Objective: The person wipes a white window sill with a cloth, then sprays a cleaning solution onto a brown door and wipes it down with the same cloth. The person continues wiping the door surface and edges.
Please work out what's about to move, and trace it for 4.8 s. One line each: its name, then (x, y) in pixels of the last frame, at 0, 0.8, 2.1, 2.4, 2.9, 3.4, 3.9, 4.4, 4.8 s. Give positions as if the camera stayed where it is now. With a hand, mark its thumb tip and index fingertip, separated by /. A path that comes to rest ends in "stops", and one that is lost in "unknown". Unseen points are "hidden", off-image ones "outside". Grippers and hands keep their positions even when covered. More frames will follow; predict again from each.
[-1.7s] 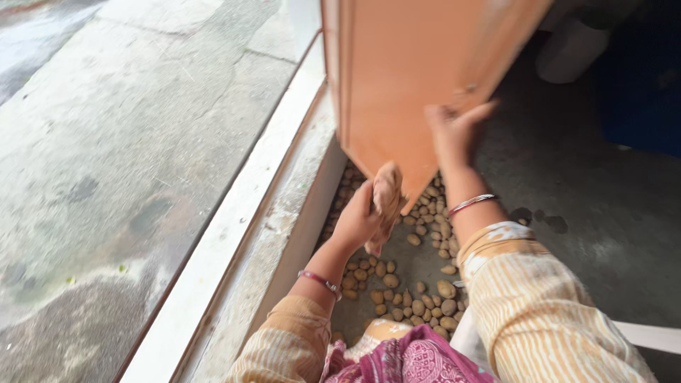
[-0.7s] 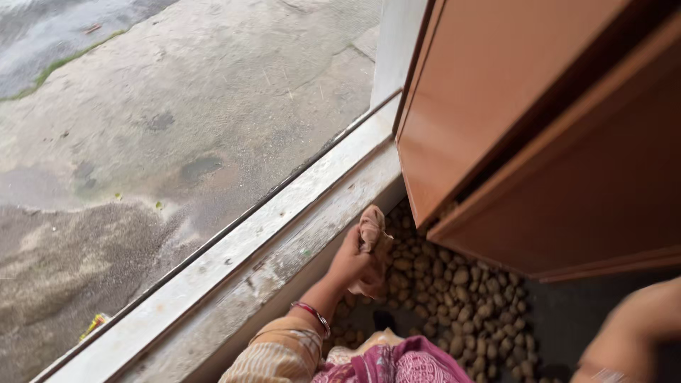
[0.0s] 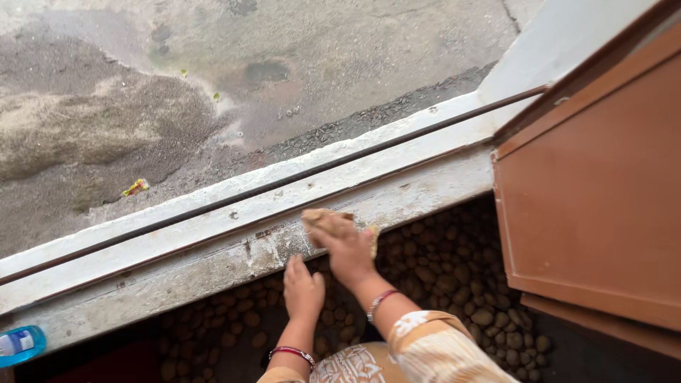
beige-pink cleaning cloth: (334, 226) (397, 200) (466, 151) (492, 169) (438, 191) (369, 209) (345, 207) (327, 220) (221, 247)
left hand: (318, 275)/(299, 256) (331, 264)/(316, 236) (391, 229)/(377, 202) (393, 228)/(378, 202) (383, 233)/(372, 200) (337, 270)/(314, 234) (324, 271)/(318, 237) (310, 268)/(305, 247) (228, 291)/(210, 268)
right hand: (329, 243)/(314, 231) (385, 205)/(404, 197) (465, 169)/(471, 145) (488, 190)/(491, 162) (440, 211)/(433, 189) (380, 225)/(370, 216) (352, 231)/(340, 207) (335, 243)/(322, 216) (232, 272)/(213, 251)

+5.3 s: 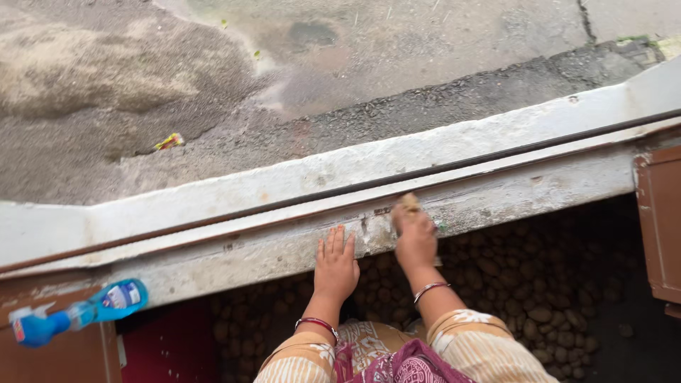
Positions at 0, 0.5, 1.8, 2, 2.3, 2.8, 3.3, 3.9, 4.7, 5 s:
beige-pink cleaning cloth: (406, 209) (526, 190) (602, 99) (530, 119) (535, 132) (504, 183) (583, 130) (663, 124) (603, 136) (670, 120)
left hand: (354, 258)/(350, 234) (416, 215)/(413, 185) (499, 206)/(480, 168) (501, 204)/(483, 166) (474, 198)/(464, 160) (477, 216)/(485, 207) (498, 162)/(469, 163) (492, 174)/(455, 177) (496, 172)/(457, 175) (496, 168)/(457, 171)
right hand: (406, 235)/(396, 208) (514, 205)/(519, 191) (590, 125)/(591, 109) (532, 146)/(530, 128) (539, 151)/(530, 138) (512, 186)/(517, 163) (596, 132)/(599, 100) outside (621, 136)/(626, 131) outside

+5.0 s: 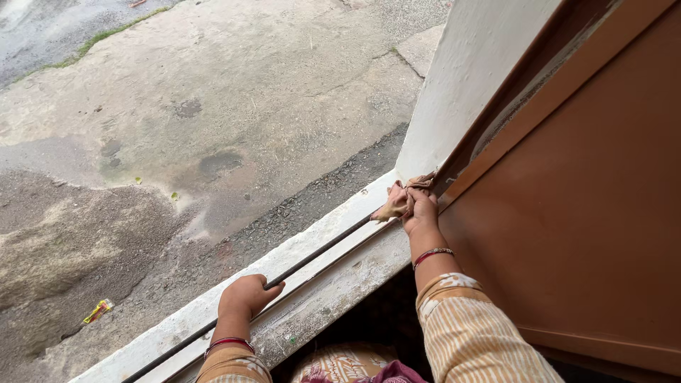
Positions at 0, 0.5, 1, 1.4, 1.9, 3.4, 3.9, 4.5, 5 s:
beige-pink cleaning cloth: (403, 198) (385, 214) (379, 205) (392, 200) (298, 257) (202, 319) (172, 336) (229, 296) (312, 249)
left hand: (284, 287)/(262, 296) (284, 290)/(263, 297) (285, 295)/(265, 300) (283, 300)/(263, 304) (275, 303)/(260, 302) outside/(168, 344) outside/(169, 343) (195, 368)/(168, 336) (256, 347)/(221, 315)
right hand: (407, 190)/(415, 184) (365, 240)/(382, 214) (377, 222)/(380, 202) (395, 209)/(398, 199) (315, 287)/(296, 267) (221, 338)/(200, 328) (197, 365)/(171, 348) (255, 322)/(229, 307) (330, 277)/(310, 254)

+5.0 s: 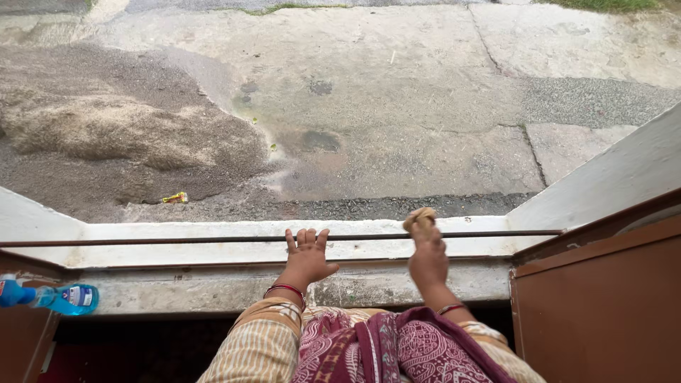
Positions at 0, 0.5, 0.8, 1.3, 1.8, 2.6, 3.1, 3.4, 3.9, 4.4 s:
beige-pink cleaning cloth: (420, 220) (506, 222) (472, 221) (502, 223) (516, 220) (341, 224) (333, 227) (277, 226) (265, 227) (229, 233)
blue spray bottle: (53, 297) (53, 297) (53, 297) (53, 297) (53, 297) (53, 297) (53, 297) (53, 297) (53, 297) (133, 288)
left hand: (337, 266)/(324, 228) (335, 267)/(323, 229) (336, 269)/(321, 231) (334, 271)/(320, 233) (337, 270)/(326, 232) (285, 267)/(276, 232) (283, 263)/(263, 232) (278, 263)/(260, 232) (278, 267)/(255, 239) (169, 287)/(122, 285)
right hand: (422, 249)/(416, 223) (504, 234)/(497, 223) (471, 252)/(468, 228) (488, 250)/(498, 223) (505, 242)/(512, 219) (339, 249)/(332, 235) (342, 248)/(330, 230) (289, 246)/(274, 229) (279, 246)/(263, 231) (245, 253)/(227, 239)

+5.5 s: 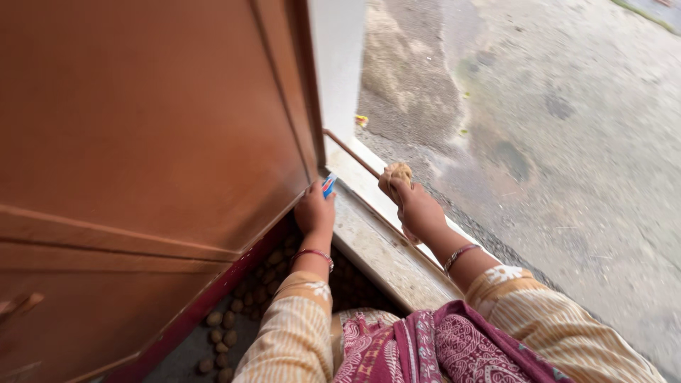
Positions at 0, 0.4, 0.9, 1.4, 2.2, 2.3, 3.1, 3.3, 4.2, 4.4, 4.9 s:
beige-pink cleaning cloth: (397, 178) (448, 224) (571, 324) (633, 371) outside outside outside outside outside outside outside
blue spray bottle: (328, 187) (373, 232) (500, 320) outside outside outside outside outside outside hidden hidden
left hand: (333, 194)/(321, 186) (367, 234)/(362, 220) (466, 313)/(476, 299) outside/(572, 380) outside outside outside outside outside outside outside
right hand: (401, 209)/(391, 184) (450, 257)/(444, 229) (566, 351)/(568, 331) outside/(621, 375) outside outside outside outside outside outside unknown

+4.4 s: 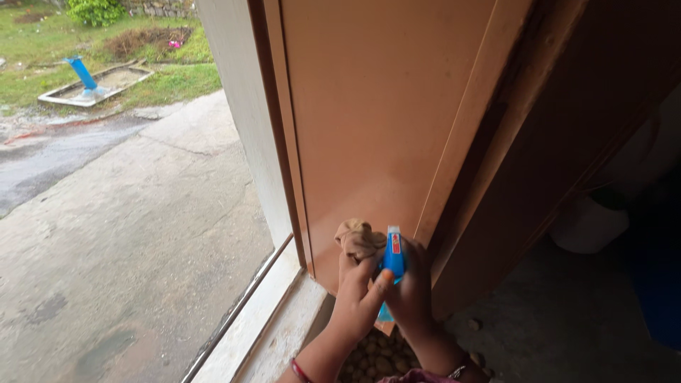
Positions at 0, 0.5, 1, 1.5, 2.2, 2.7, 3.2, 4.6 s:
beige-pink cleaning cloth: (360, 239) (309, 269) (298, 280) (278, 293) (283, 292) (305, 310) (298, 341) (345, 377)
blue spray bottle: (392, 270) (406, 268) (393, 293) (350, 275) (380, 340) (395, 374) (354, 367) outside
left hand: (390, 276)/(385, 254) (305, 274)/(312, 264) (296, 283)/(304, 274) (275, 294)/(281, 284) (281, 291)/(286, 283) (304, 305)/(308, 298) (318, 377)/(313, 360) outside
right hand: (375, 266)/(389, 241) (397, 249)/(416, 220) (386, 276)/(398, 252) (337, 269)/(344, 249) (371, 347)/(373, 322) outside/(390, 355) (336, 364)/(352, 338) (362, 337)/(352, 341)

